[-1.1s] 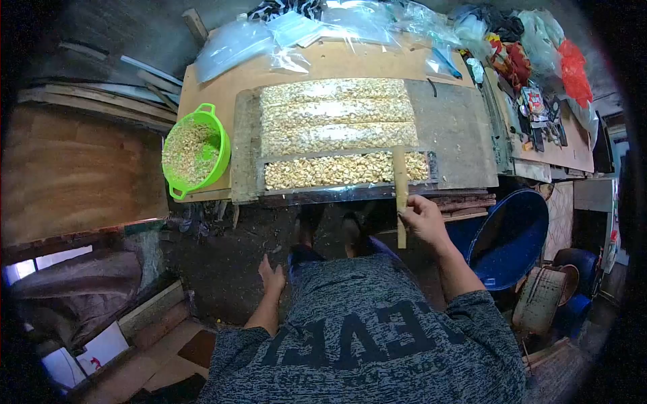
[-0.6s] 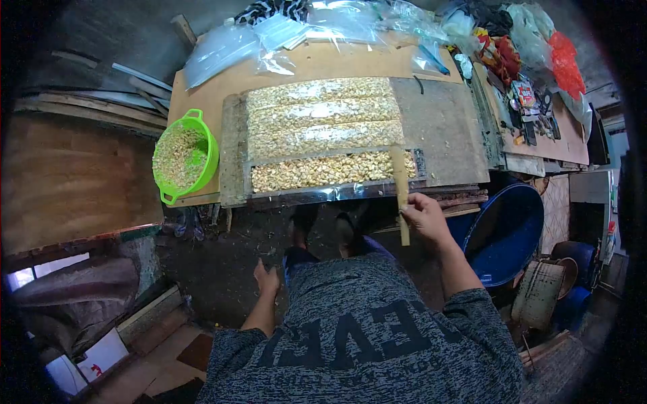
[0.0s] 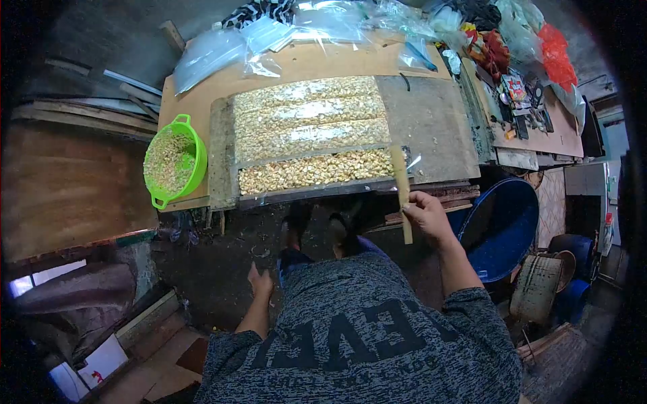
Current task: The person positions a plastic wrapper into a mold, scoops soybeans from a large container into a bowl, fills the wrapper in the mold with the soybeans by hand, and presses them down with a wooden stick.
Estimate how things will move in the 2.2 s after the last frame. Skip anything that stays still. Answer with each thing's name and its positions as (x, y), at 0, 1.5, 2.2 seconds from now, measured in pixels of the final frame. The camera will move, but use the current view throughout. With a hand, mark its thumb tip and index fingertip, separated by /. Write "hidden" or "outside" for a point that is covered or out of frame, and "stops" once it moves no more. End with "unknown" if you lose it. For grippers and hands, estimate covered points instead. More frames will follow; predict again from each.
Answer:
flat wooden stick: (403, 194) (366, 199) (365, 198)
right hand: (403, 205)/(401, 201) (370, 208)/(367, 206) (366, 210)/(364, 208)

